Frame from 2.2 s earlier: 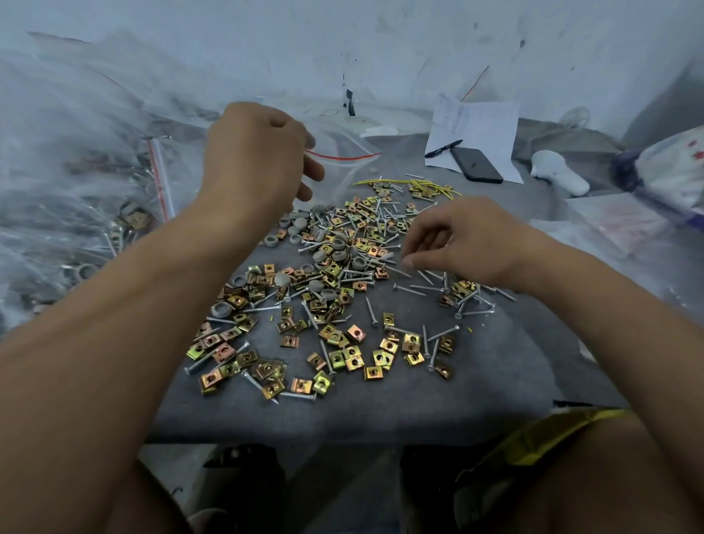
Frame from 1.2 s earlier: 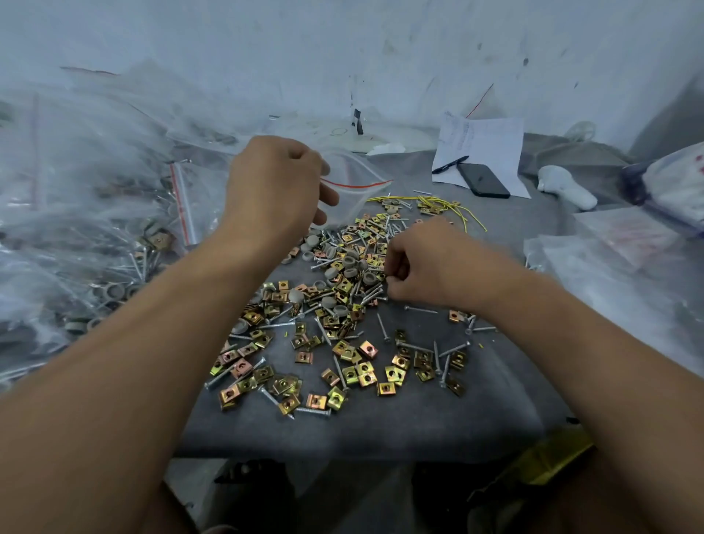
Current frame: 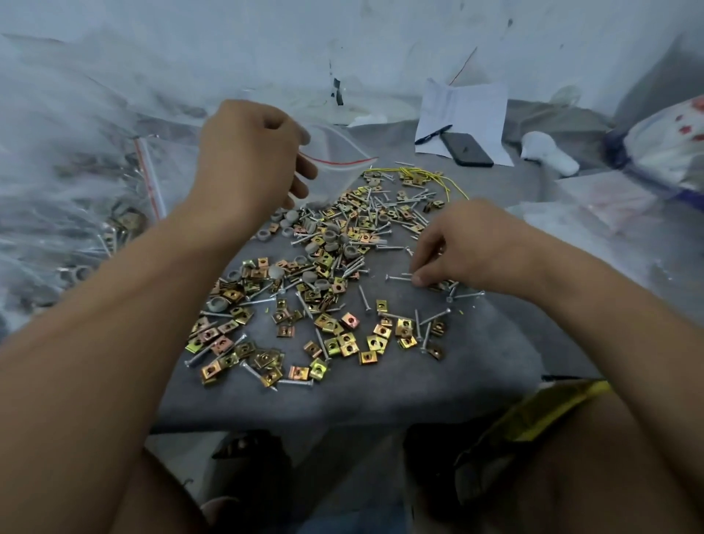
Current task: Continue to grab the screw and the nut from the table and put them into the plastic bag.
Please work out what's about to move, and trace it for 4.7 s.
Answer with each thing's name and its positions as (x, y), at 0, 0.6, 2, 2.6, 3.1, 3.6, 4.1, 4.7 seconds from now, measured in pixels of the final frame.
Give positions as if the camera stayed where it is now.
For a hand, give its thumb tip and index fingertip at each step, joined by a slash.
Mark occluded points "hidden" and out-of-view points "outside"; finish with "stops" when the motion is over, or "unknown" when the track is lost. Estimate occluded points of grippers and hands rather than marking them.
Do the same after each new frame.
left hand: (288, 134)/(310, 146) (289, 133)/(312, 147) (272, 129)/(298, 142) (275, 134)/(300, 146) (278, 132)/(301, 145) (282, 132)/(304, 145) (281, 134)/(306, 146) (275, 132)/(300, 144)
right hand: (412, 280)/(412, 273) (387, 271)/(391, 268) (354, 264)/(344, 258) (348, 259)/(343, 251) (355, 239)/(355, 231) (392, 254)/(388, 253) (393, 249)/(395, 247) (390, 266)/(390, 260)

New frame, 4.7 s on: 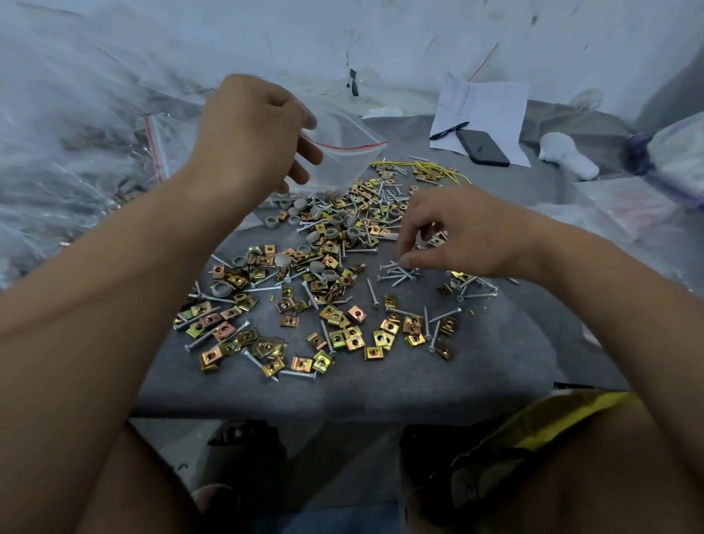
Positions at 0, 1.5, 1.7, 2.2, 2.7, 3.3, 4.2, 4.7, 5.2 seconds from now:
clear zip bag with red seal: (337, 166) (337, 172) (336, 171) (337, 172) (344, 177) (357, 176) (349, 164) (298, 143) (242, 153)
bunch of silver screws: (398, 273) (385, 262) (387, 266) (382, 261) (407, 172) (359, 126) hidden hidden hidden
left hand: (290, 114)/(315, 129) (292, 117)/(316, 131) (290, 118)/(315, 132) (290, 121)/(314, 134) (305, 121)/(327, 136) (337, 113)/(359, 138) (308, 83)/(319, 108) (245, 66)/(263, 80) (185, 90)/(195, 87)
right hand: (400, 261)/(400, 255) (397, 259)/(401, 257) (401, 261)/(405, 262) (398, 255)/(388, 249) (398, 188)/(401, 196) (363, 135)/(364, 128) (415, 129)/(413, 111) (344, 237)/(332, 209) (344, 206)/(347, 187)

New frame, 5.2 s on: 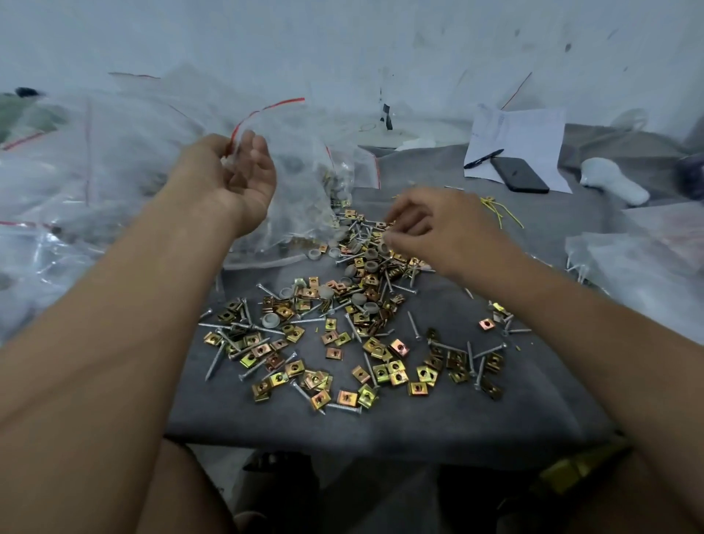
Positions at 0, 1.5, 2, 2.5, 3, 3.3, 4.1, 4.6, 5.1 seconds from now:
clear zip bag with red seal: (292, 193) (312, 187) (362, 202) (367, 210) (309, 190) (312, 191) (314, 194) (365, 201) (364, 209)
gray plastic caps: hidden (403, 197) (419, 123) hidden hidden hidden hidden hidden hidden
gray plastic caps: hidden hidden hidden hidden hidden hidden (324, 281) (386, 139) hidden
left hand: (245, 141)/(254, 138) (270, 138)/(276, 139) (343, 141)/(347, 160) (372, 154)/(378, 164) (258, 133)/(268, 134) (265, 137)/(274, 138) (269, 138)/(279, 139) (349, 142)/(359, 156) (346, 145)/(362, 156)
right hand: (385, 240)/(387, 222) (402, 199)/(394, 194) (430, 129)/(429, 115) (394, 174)/(385, 174) (362, 261)/(367, 245) (374, 261)/(365, 248) (347, 274)/(327, 283) (397, 142)/(388, 117) (380, 166)/(379, 150)

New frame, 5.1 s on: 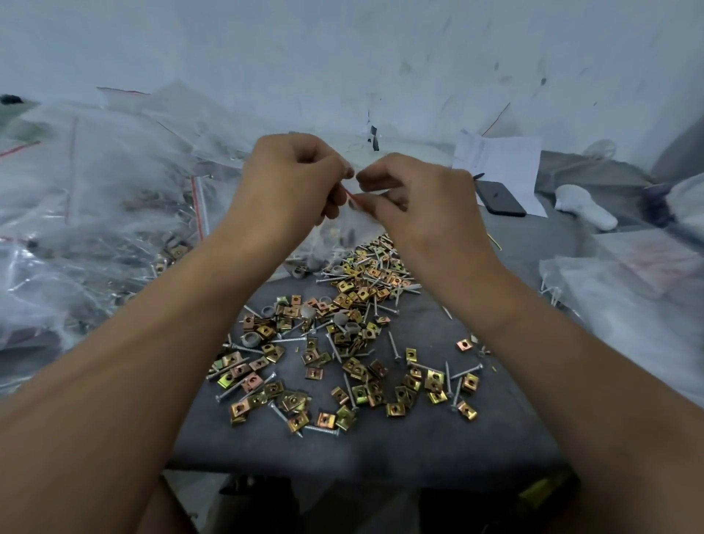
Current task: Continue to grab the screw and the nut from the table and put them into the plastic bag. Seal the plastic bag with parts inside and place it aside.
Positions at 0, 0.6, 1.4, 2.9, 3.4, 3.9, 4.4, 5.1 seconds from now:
clear zip bag with red seal: (347, 231) (361, 205) (399, 214) (393, 230) (395, 225) (389, 235) (410, 224) (492, 193)
left hand: (330, 170)/(345, 180) (342, 131)/(345, 134) (370, 142)/(364, 157) (394, 152)/(389, 149) (358, 153)/(374, 163) (408, 174)/(403, 172) (399, 152)/(379, 167) (474, 260)/(490, 247)
right hand: (362, 191)/(361, 176) (435, 151)/(456, 127) (458, 150)/(472, 125) (437, 166)/(470, 134) (467, 158)/(490, 140) (434, 176)/(457, 146) (451, 152)/(507, 124) (543, 100)/(572, 95)

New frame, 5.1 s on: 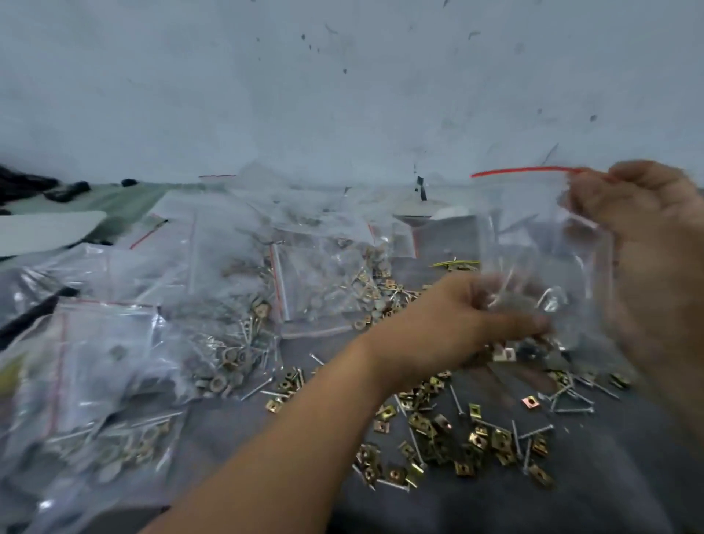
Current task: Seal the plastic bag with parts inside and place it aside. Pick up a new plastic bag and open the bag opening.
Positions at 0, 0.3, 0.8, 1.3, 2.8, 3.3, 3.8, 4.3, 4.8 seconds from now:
clear zip bag with red seal: (539, 264) (308, 179) (279, 277) stops
clear zip bag with red seal: hidden hidden (702, 358) outside (451, 295) (459, 288) (450, 277) (435, 267) (424, 268)
left hand: (528, 319)/(543, 305) (363, 190)/(373, 203) (453, 289)/(452, 317) (443, 266)/(451, 292) (445, 249)/(436, 262) (446, 256)/(441, 265) (429, 278)/(436, 203) (391, 251)/(415, 235) (379, 237)/(397, 253)

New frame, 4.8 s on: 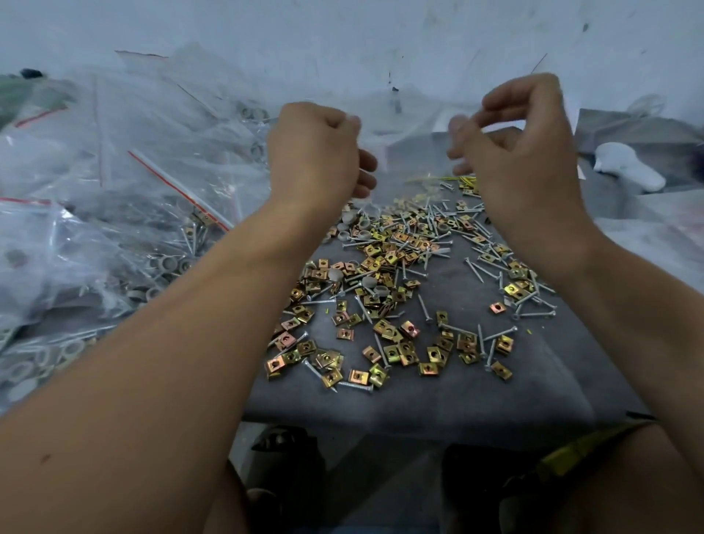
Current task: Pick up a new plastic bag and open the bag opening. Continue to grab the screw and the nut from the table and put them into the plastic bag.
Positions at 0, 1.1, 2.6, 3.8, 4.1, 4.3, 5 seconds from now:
clear zip bag with red seal: (401, 165) (352, 156) (401, 167) (367, 159) (359, 161) (364, 168) (369, 168)
brass square clip nut: hidden (389, 218) (425, 140) hidden hidden hidden hidden
brass square clip nut: hidden hidden hidden hidden hidden (377, 241) (397, 209)
left hand: (350, 124)/(371, 143) (311, 124)/(326, 125) (380, 116)/(399, 111) (326, 115)/(341, 128) (313, 119)/(329, 130) (321, 125)/(335, 137) (324, 128)/(335, 142)
right hand: (454, 117)/(481, 108) (388, 222)/(390, 218) (431, 147)/(436, 128) (384, 249)/(381, 240) (380, 243)/(382, 236) (376, 242)/(379, 237) (402, 199)/(397, 215)

